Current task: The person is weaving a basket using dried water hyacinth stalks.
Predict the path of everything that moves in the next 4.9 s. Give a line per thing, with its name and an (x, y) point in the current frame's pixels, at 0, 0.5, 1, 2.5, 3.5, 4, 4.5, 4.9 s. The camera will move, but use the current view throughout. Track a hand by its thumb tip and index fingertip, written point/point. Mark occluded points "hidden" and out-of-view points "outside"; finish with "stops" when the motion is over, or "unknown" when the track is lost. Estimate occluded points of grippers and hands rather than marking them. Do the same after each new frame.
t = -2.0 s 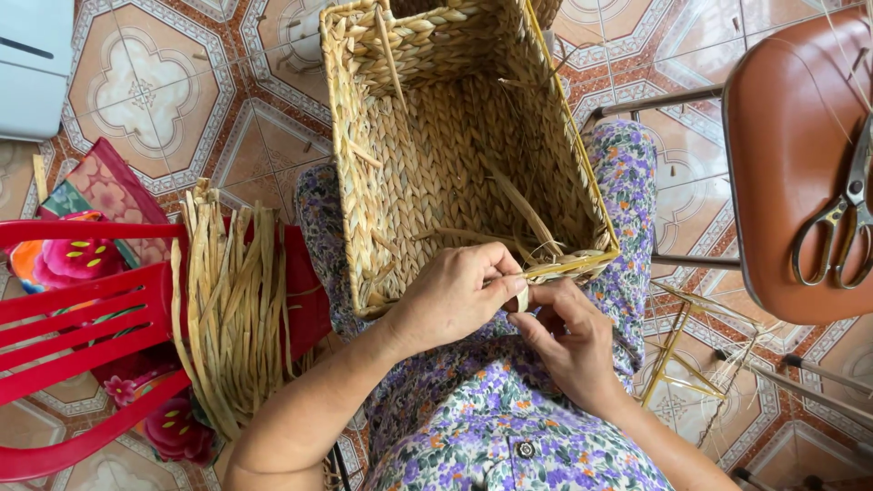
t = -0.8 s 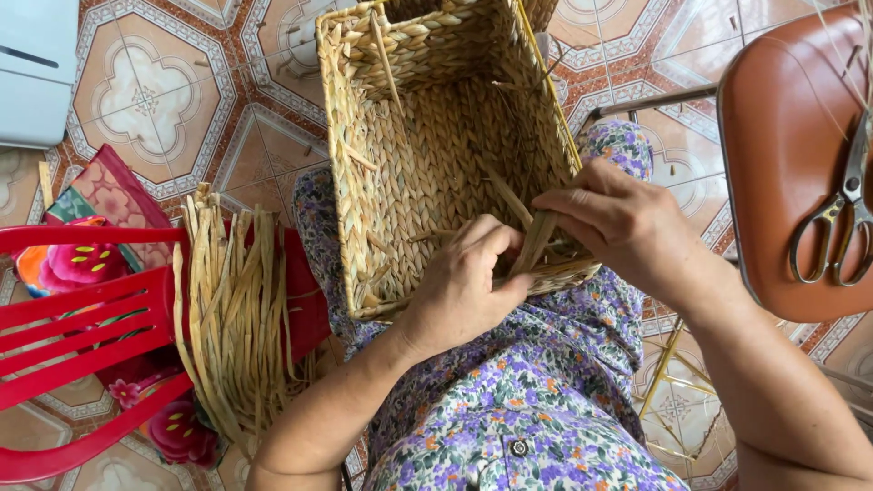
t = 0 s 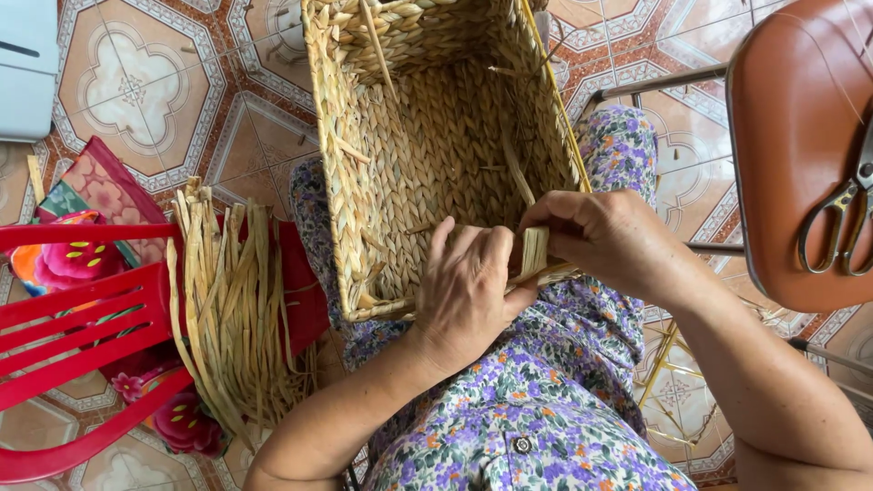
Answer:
short dried hyacinth strand: (533, 251) (530, 257) (531, 263) (563, 317) (535, 239) (542, 252) stops
left hand: (537, 283)/(508, 245) (537, 282)/(508, 251) (529, 288)/(510, 262) (514, 291)/(512, 274) (526, 258)/(521, 256) (548, 286)/(527, 257) (551, 283)/(524, 246) (550, 283)/(523, 247)
right hand: (545, 239)/(530, 219) (537, 259)/(534, 236) (536, 259)/(542, 243) (577, 322)/(563, 308) (556, 235)/(526, 211) (559, 239)/(551, 226) (552, 253)/(546, 232) (551, 258)/(553, 241)

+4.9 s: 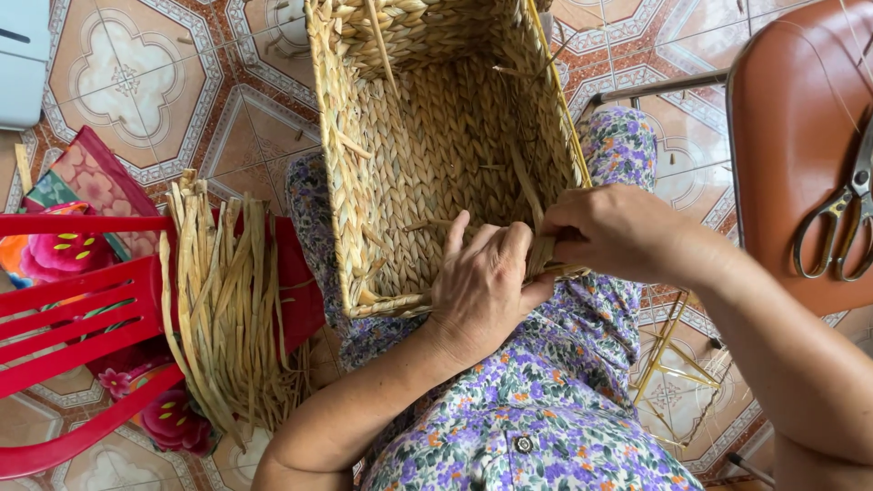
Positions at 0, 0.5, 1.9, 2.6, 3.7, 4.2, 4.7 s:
short dried hyacinth strand: (540, 254) (544, 254) (546, 243) (549, 254) (550, 265) (566, 271) (563, 270)
left hand: (551, 281)/(526, 244) (533, 279)/(520, 264) (554, 274)/(531, 259) (550, 273)/(528, 254) (551, 278)/(533, 254) (554, 272)/(541, 262) (557, 264)/(541, 255)
right hand: (553, 256)/(555, 239) (587, 247)/(576, 229) (551, 214)/(555, 202) (560, 243)/(550, 229) (558, 261)/(557, 253) (590, 281)/(592, 267) (576, 281)/(591, 270)

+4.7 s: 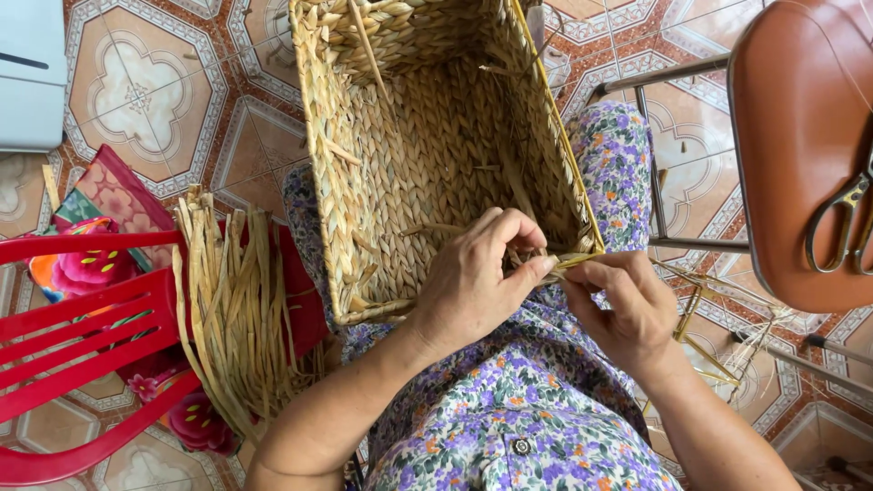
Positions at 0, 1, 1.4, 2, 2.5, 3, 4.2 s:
unfinished woven basket: (436, 153) (441, 155) (427, 155) (405, 166) (395, 161) (325, 198) (353, 205)
short dried hyacinth strand: (557, 266) (543, 258) (544, 239) (560, 264) (555, 280) hidden (599, 253)
left hand: (550, 260)/(534, 252) (552, 271)/(536, 261) (547, 254)/(528, 260) (560, 279)/(539, 290) (555, 294)/(532, 301) (568, 297)/(564, 286) (258, 301)/(265, 299)
right hand: (571, 277)/(585, 266) (560, 266)/(562, 254) (554, 271)/(562, 258) (563, 296)/(599, 227) (577, 309)/(606, 251) (585, 314)/(602, 269) (588, 271)/(604, 271)

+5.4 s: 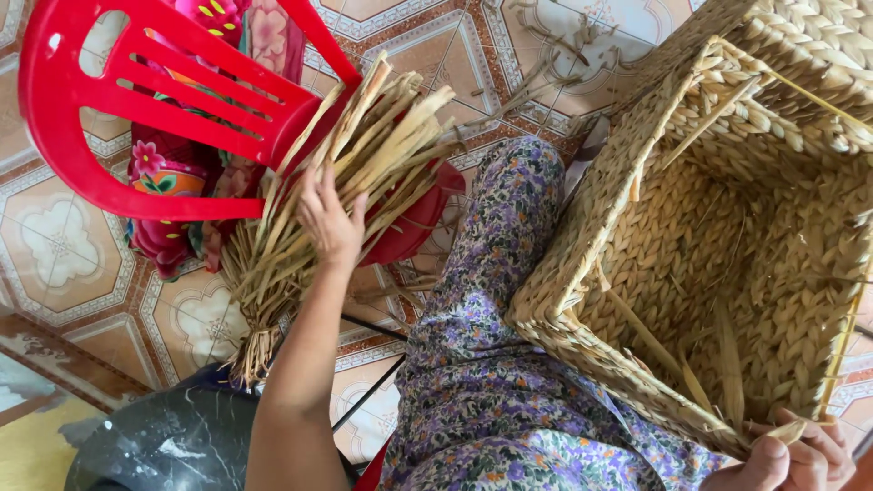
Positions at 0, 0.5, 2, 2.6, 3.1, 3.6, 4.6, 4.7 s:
unfinished woven basket: (716, 248) (714, 251) (747, 270) (737, 283) stops
short dried hyacinth strand: (787, 432) (781, 431) (771, 441) hidden hidden hidden hidden hidden
long dried hyacinth stalk: hidden hidden hidden (872, 264) (834, 361) (814, 292) (738, 274) (740, 276)
left hand: (363, 188)/(328, 164) (325, 177)/(309, 164) unknown
right hand: (782, 441)/(760, 443) (771, 436)/(756, 438) (771, 446)/(789, 428) outside outside (848, 391)/outside (820, 383)/(820, 379) (807, 392)/(826, 385)

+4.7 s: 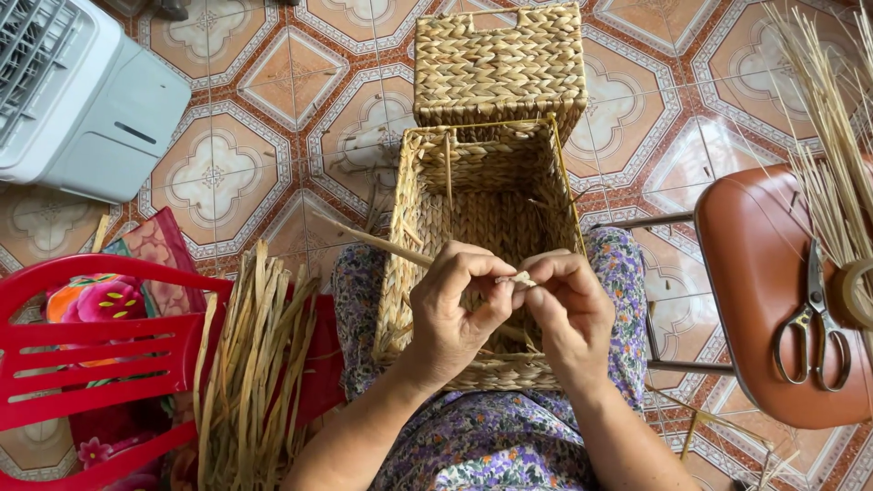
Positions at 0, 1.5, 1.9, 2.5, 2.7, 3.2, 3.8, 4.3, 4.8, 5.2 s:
metal scissors: (814, 314) (814, 314) (814, 314) (814, 314) (814, 314) (798, 317) (547, 346) (456, 315) (476, 313) (633, 307)
long dried hyacinth stalk: (416, 256) hidden hidden hidden (374, 256) (514, 266) (509, 266) (494, 251) (500, 247) (503, 254)

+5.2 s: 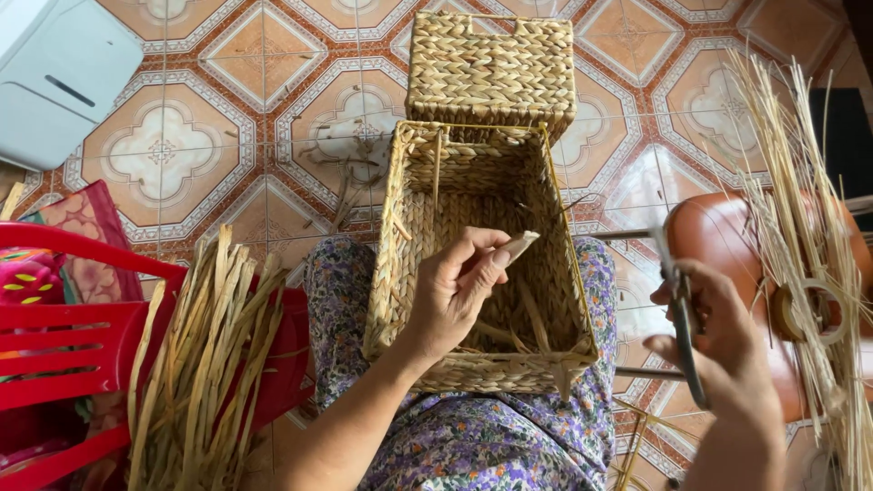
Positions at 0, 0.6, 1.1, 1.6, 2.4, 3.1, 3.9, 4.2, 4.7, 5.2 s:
unfinished woven basket: (475, 252) (475, 252) (475, 252) (475, 252) (475, 252) (475, 252) (475, 252) (475, 252) (475, 252) (473, 234)
metal scissors: (679, 303) (646, 310) (638, 316) (642, 323) (732, 279) (757, 319) (760, 310) stops
long dried hyacinth stalk: (513, 250) (504, 281) (497, 288) (501, 287) (516, 257) (538, 278) (643, 359) (623, 395) (587, 392) (611, 379)
left hand: (503, 257)/(512, 252) (517, 290)/(502, 274) (505, 300)/(495, 272) (508, 295)/(495, 272) (509, 265)/(517, 249) (520, 284)/(529, 277) (501, 309)/(502, 297) (482, 334)/(477, 321) (560, 386)/(553, 366) (544, 358)/(544, 346)
right hand: (656, 333)/(689, 270) (656, 386)/(640, 285) (664, 382)/(635, 292) (663, 374)/(638, 307) (709, 313)/(719, 268) (744, 336)/(776, 320) (825, 465)/(814, 462) (818, 483)/(812, 481) (569, 398)/(579, 377) (612, 385)/(612, 360)

